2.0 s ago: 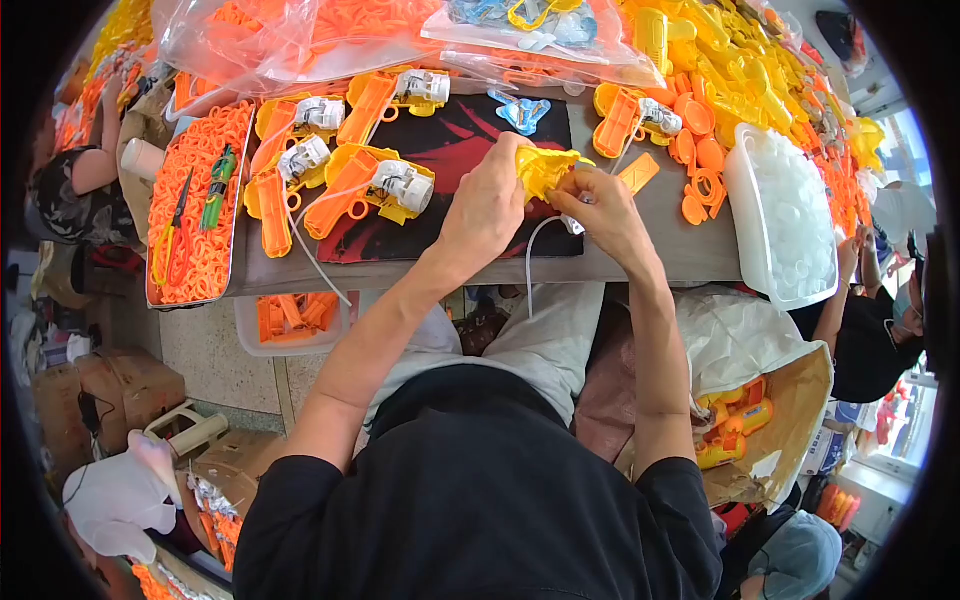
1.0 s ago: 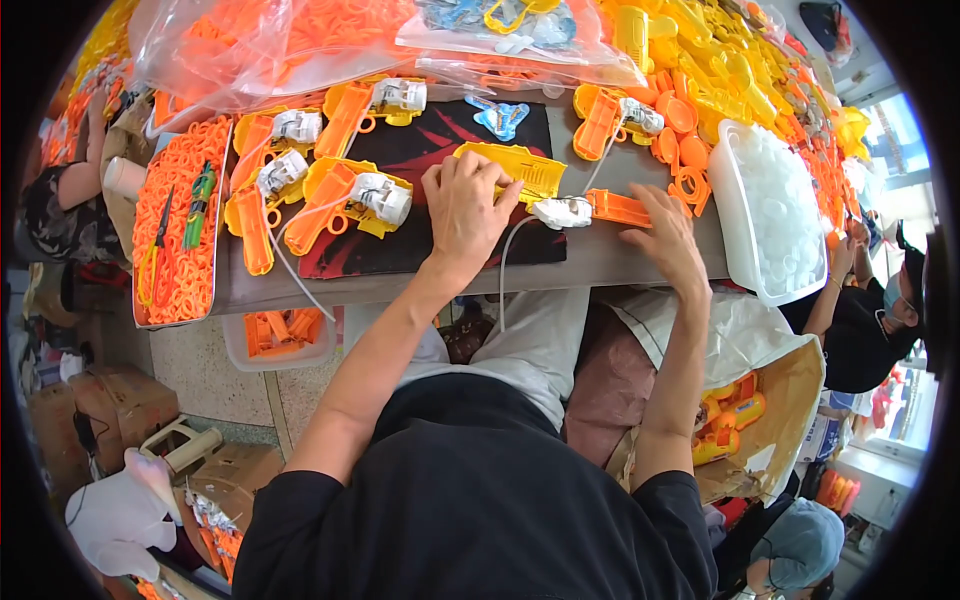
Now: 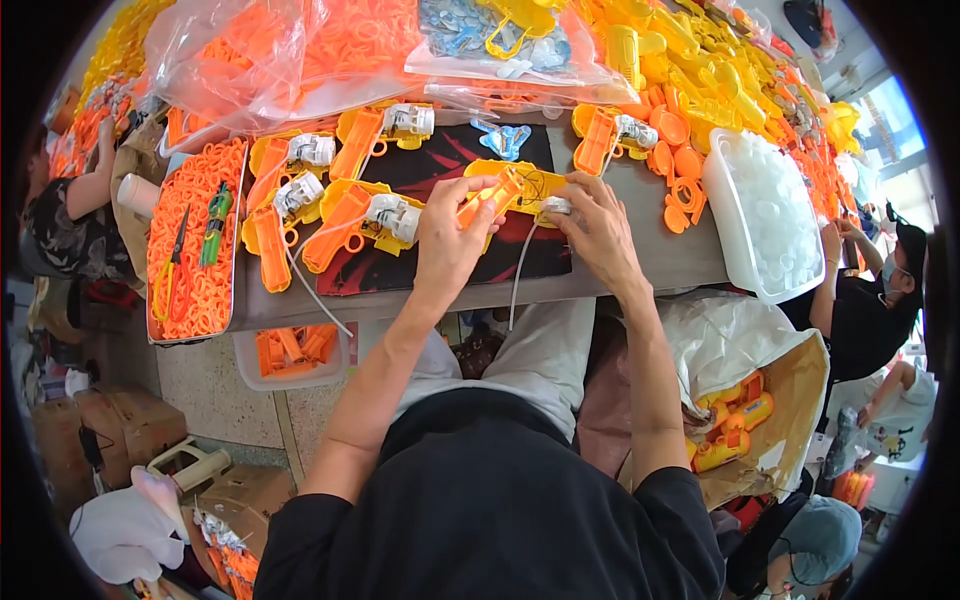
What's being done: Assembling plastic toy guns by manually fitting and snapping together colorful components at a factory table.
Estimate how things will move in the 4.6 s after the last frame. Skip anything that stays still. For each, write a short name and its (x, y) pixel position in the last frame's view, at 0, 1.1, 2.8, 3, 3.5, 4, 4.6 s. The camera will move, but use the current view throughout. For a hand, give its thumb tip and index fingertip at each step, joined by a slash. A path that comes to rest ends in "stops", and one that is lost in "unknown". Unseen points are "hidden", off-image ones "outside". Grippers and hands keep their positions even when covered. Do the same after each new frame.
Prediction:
yellow toy gun shell half: (525, 183) (508, 183) (528, 216) (526, 213) (532, 216) (534, 201) (532, 197)
white motor unit with tube: (555, 208) (538, 192) (536, 191) (529, 182) (538, 189) (534, 177) (546, 175)
orange battery holder grip: (489, 199) (500, 194) (465, 259) (463, 260) (465, 257) (469, 235) (456, 248)
left hand: (510, 209)/(493, 182) (497, 217)/(499, 192) (519, 204)/(530, 168) (519, 203)/(529, 165) (522, 203)/(533, 169) (512, 193)/(532, 158) (514, 189)/(536, 155)
right hand: (552, 220)/(558, 190) (531, 182)/(520, 167) (523, 216)/(530, 211) (522, 218)/(529, 212) (530, 249)/(561, 181) (533, 226)/(562, 159) (526, 216)/(564, 151)

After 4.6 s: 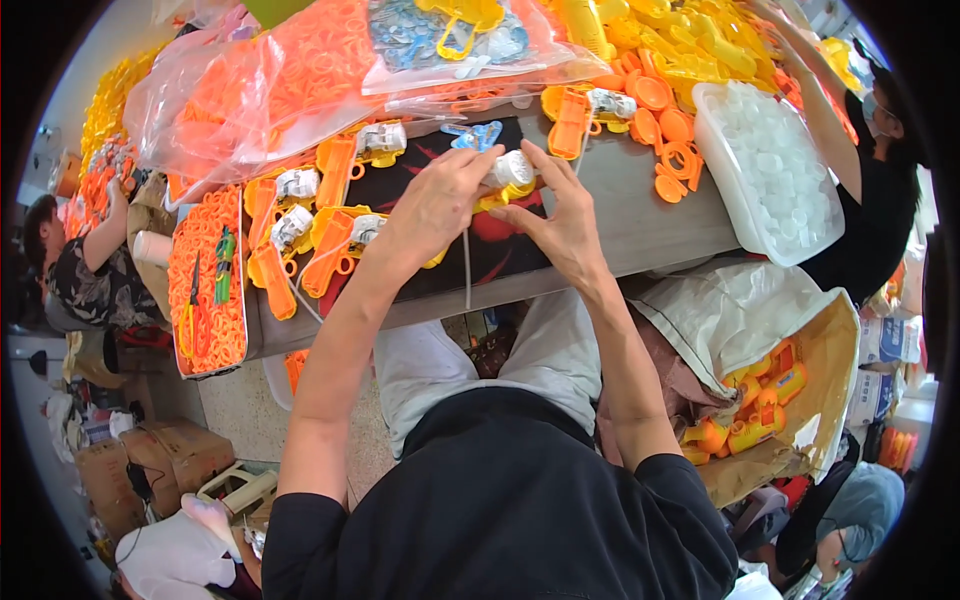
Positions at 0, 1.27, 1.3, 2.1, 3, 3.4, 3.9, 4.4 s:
yellow toy gun shell half: (502, 195) (494, 234) (496, 234) (470, 202) (477, 205) (471, 202) (474, 210) (486, 209)
white motor unit with tube: (511, 169) (504, 211) (506, 210) (496, 192) (499, 191) (482, 191) (477, 192) (498, 195)
small orange ring trigger: hidden hidden hidden (507, 248) (469, 225) (465, 229) (468, 235) hidden
left hand: (486, 190)/(500, 152) (480, 220)/(491, 189) (480, 220)/(492, 189) (456, 208)/(446, 199) (470, 208)/(449, 197) (460, 205)/(465, 196) (466, 211)/(473, 196) (477, 187)/(473, 183)
right hand: (501, 214)/(528, 142) (639, 126)/(642, 120) (639, 127)/(643, 120) (510, 266)/(511, 251) (481, 249)/(465, 226) (501, 208)/(493, 175) (495, 207)/(486, 173) (499, 220)/(500, 173)

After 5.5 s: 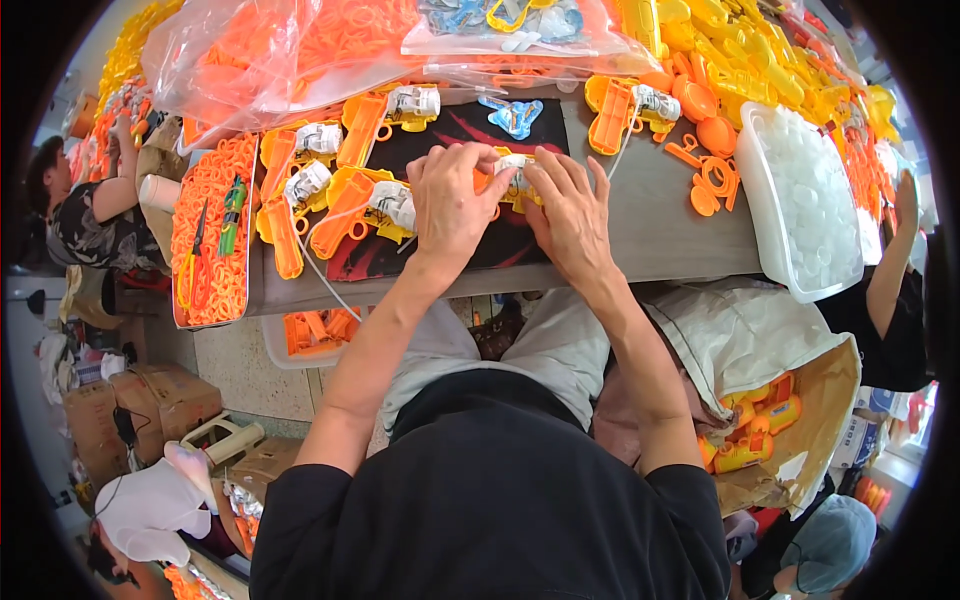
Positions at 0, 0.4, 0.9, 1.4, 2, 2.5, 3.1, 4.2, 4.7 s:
yellow toy gun shell half: (510, 183) (475, 165) (504, 174) (493, 184) (495, 141) (489, 89) stops
white motor unit with tube: (514, 171) (511, 170) (516, 167) (536, 185) (530, 135) (528, 83) hidden (520, 84) (520, 84)
orange battery holder grip: (483, 180) (469, 165) (472, 172) (476, 179) (475, 144) (475, 114) stops
blue patterned plastic piece: (513, 117) (513, 117) (513, 117) (505, 118) (573, 165) (616, 192) (659, 181) (694, 189) (694, 189)
half-assembled yellow and orange toy gun: (626, 109) (626, 109) (626, 109) (626, 109) (626, 109) (626, 109) (605, 121) (595, 98) (593, 100)
left hand: (504, 177)/(499, 162) (513, 201)/(508, 196) (506, 194)/(512, 169) (488, 221)/(521, 175) (505, 179)/(516, 126) (567, 135)/(574, 91) (561, 107)/(576, 103) (565, 164)/(601, 143) (563, 166)/(585, 148)
right hand: (532, 202)/(527, 169) (529, 195)/(527, 170) (530, 189)/(528, 165) (513, 137)/(494, 114) (583, 207)/(577, 173) (612, 212)/(613, 182) (654, 215)/(654, 183) outside (717, 3)/(737, 32)

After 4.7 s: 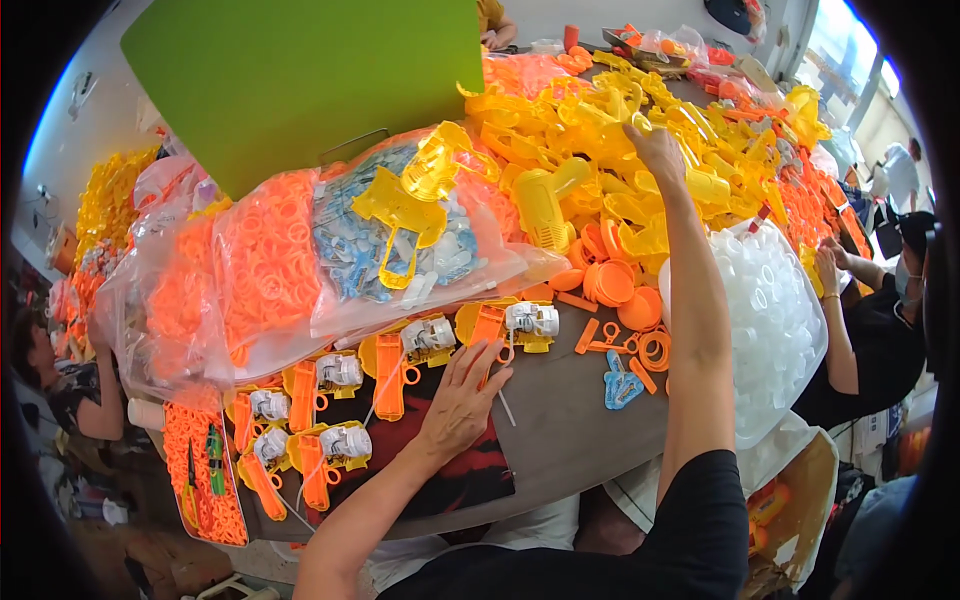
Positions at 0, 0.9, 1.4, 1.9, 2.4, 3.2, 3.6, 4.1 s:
yellow toy gun shell half: (543, 202) (543, 202) (543, 202) (558, 147) (539, 172) (402, 470) (417, 441) (405, 439)
left hand: (488, 393)/(505, 371) (496, 395)/(502, 370) (498, 393)/(504, 369) (498, 386)/(502, 365) (503, 392)/(503, 367) (377, 544)/(371, 533) (317, 539)/(310, 531) (300, 498)/(291, 480)
right hand: (616, 123)/(644, 142) (573, 158)/(583, 137) (558, 202)/(533, 167) (582, 166)/(578, 160) (558, 192)/(552, 178) (431, 469)/(419, 456) (450, 445)/(428, 427) (445, 441)/(426, 419)

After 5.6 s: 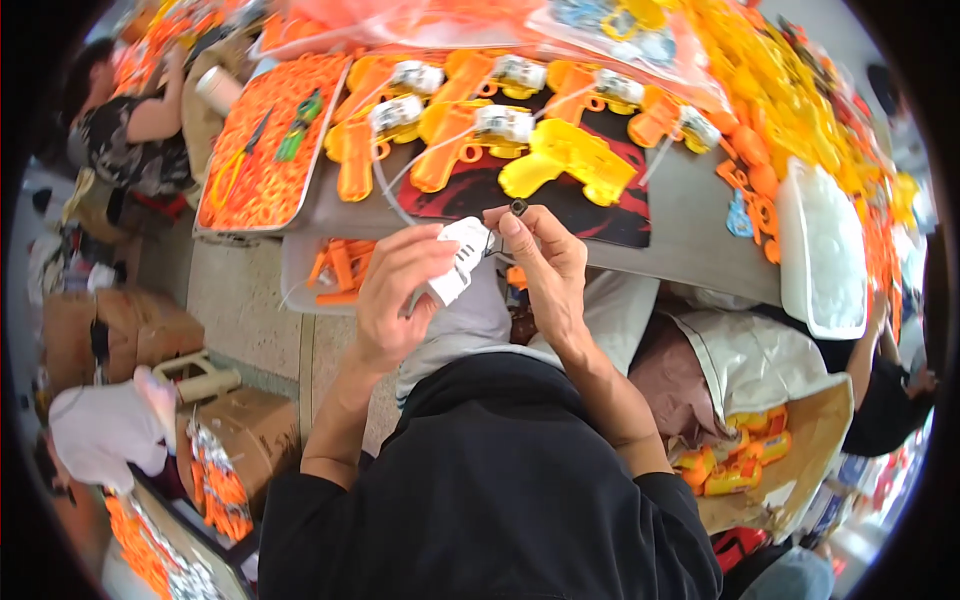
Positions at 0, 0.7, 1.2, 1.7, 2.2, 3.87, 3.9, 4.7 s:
yellow toy gun shell half: (570, 159) (581, 164) (581, 164) (606, 166) (585, 175) (590, 158) (590, 158) (603, 163)
white motor unit with tube: (456, 258) (753, 260) (621, 213) (632, 210) (618, 245) (582, 203) (580, 202) (592, 213)
orange battery holder grip: (518, 277) (719, 238) (685, 166) (685, 166) (685, 166) (672, 159) (665, 156) (571, 163)
left hand: (449, 281)/(442, 260) (556, 149)/(568, 122) (573, 160)/(574, 135) (583, 165)/(592, 146) (582, 164)/(587, 143) (643, 239)/(653, 237) (644, 242)/(653, 237) (563, 189)/(574, 167)
right hand: (503, 222)/(485, 224) (751, 199)/(737, 187) (610, 187)/(610, 182) (615, 194)/(625, 194) (605, 198)/(619, 203) (684, 176)/(693, 149) (674, 174)/(683, 144) (598, 219)/(626, 220)

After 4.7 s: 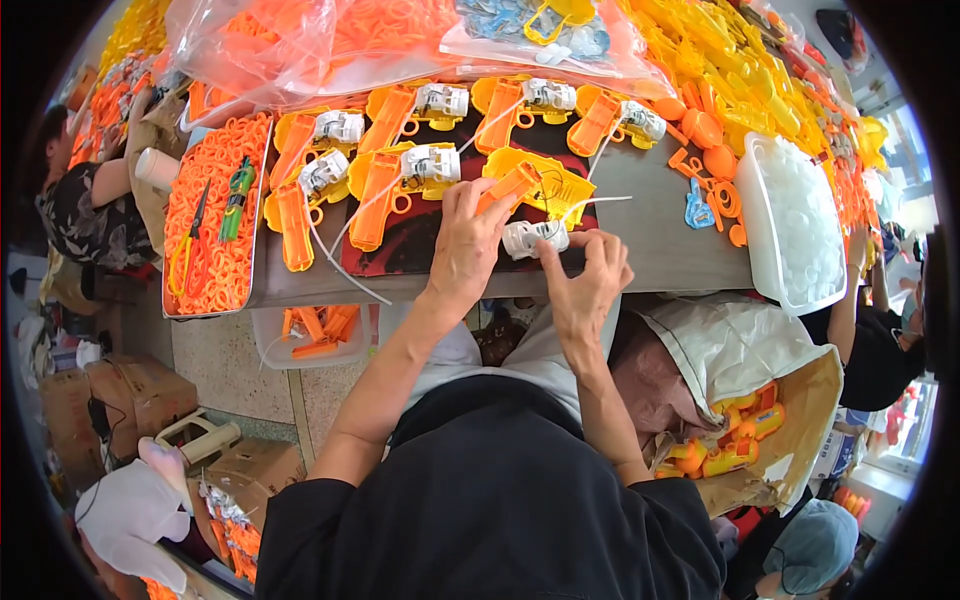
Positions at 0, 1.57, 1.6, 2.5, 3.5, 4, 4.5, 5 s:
white motor unit with tube: (535, 238) (559, 221) (559, 222) (575, 219) (533, 155) (538, 160) (537, 159) (545, 157)
orange battery holder grip: (507, 189) (508, 186) (508, 187) (529, 192) (480, 226) (476, 237) stops
left hand: (502, 219)/(510, 194) (507, 212)/(509, 193) (507, 213)/(509, 193) (538, 196)/(541, 184) (534, 178)/(541, 139) stops
right hand: (542, 244)/(572, 239) (553, 179)/(542, 173) (553, 178)/(542, 173) (578, 232)/(568, 198) (568, 166)/(554, 134) (555, 169)/(534, 139) (535, 148)/(534, 144) (552, 221)/(548, 214)

